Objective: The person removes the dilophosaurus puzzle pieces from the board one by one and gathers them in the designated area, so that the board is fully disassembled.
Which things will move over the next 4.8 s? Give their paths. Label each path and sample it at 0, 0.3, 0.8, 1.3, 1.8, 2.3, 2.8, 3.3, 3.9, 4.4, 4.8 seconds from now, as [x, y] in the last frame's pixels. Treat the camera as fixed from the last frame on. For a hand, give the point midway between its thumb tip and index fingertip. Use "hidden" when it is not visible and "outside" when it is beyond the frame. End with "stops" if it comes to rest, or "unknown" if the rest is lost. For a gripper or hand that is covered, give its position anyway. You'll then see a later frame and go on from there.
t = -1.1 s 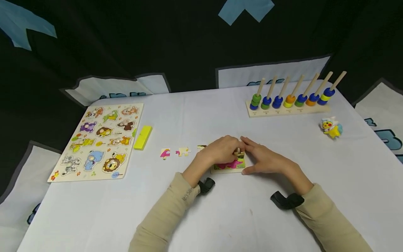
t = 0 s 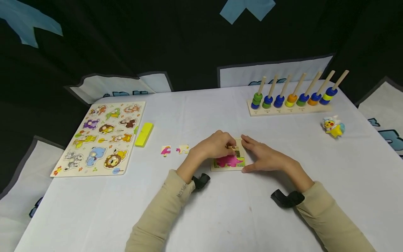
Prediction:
green and yellow puzzle piece: [234, 149] [221, 146] [202, 160] [203, 162] stops
left hand: [229, 153] [218, 140] [199, 156] [199, 161] [199, 161] [200, 163] [200, 164] [201, 163] [224, 152] stops

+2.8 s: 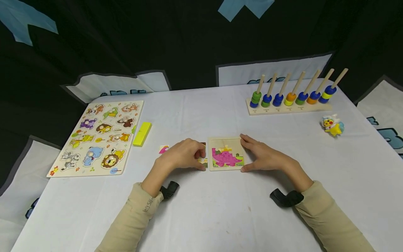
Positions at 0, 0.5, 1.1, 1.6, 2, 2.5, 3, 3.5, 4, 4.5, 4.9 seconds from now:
pink and yellow puzzle piece: [226, 153] [226, 153] [229, 154] [228, 153] [228, 151] [231, 152] [234, 153] [235, 153] [234, 148] [220, 123] [194, 128]
left hand: [198, 163] [199, 162] [223, 151] [220, 152] [221, 151] [225, 150] [230, 151] [234, 154] [233, 147] [218, 120] [193, 124]

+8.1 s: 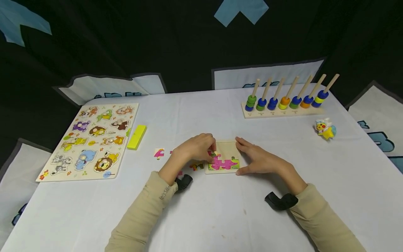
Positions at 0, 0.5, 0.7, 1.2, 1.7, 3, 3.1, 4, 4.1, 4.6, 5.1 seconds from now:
pink and green H-shaped puzzle piece: [213, 154] [214, 153] [216, 153] [216, 151] [214, 146] [161, 159] [159, 163] [155, 172] stops
left hand: [209, 157] [210, 155] [212, 155] [214, 154] [212, 147] [156, 160] [153, 164] [151, 173] [150, 173] [153, 172] [159, 167]

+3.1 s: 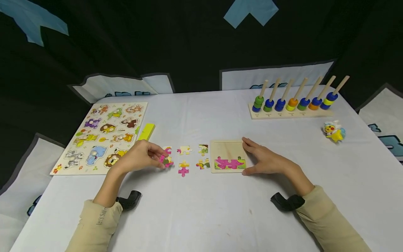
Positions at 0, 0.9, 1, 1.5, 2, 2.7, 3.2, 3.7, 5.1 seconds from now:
pink and green H-shaped puzzle piece: [166, 161] [163, 169] stops
green corner puzzle piece with pink tail: [240, 164] [240, 164] [240, 164] [240, 164] [240, 164] [242, 161] [242, 161] [243, 163] [237, 153]
left hand: [161, 162] [158, 170] [158, 170] [160, 170] [167, 164] [235, 164] [236, 166] [237, 167] [231, 155]

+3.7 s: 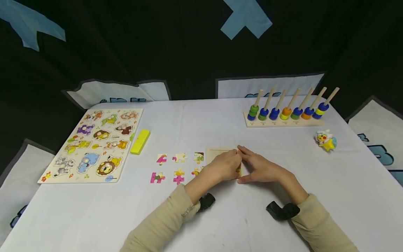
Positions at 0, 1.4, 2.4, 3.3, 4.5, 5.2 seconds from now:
green corner puzzle piece with pink tail: [239, 170] [233, 160] [234, 164] [213, 160] [198, 189] [199, 190]
left hand: [232, 174] [227, 162] [232, 166] [211, 161] [194, 185] [198, 185]

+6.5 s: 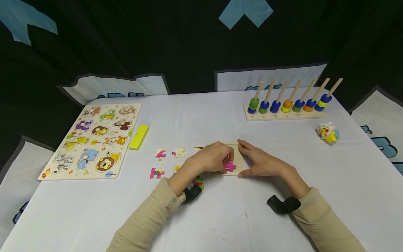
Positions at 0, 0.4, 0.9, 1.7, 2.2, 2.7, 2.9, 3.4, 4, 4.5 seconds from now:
mostly pink puzzle piece: [229, 167] [231, 167] [231, 161] [227, 163] [222, 157] [201, 158] [189, 165] [175, 180] [178, 189] [178, 190]
left hand: [222, 168] [224, 170] [228, 163] [225, 161] [219, 156] [197, 158] [187, 163] [172, 179] [177, 186] [177, 186]

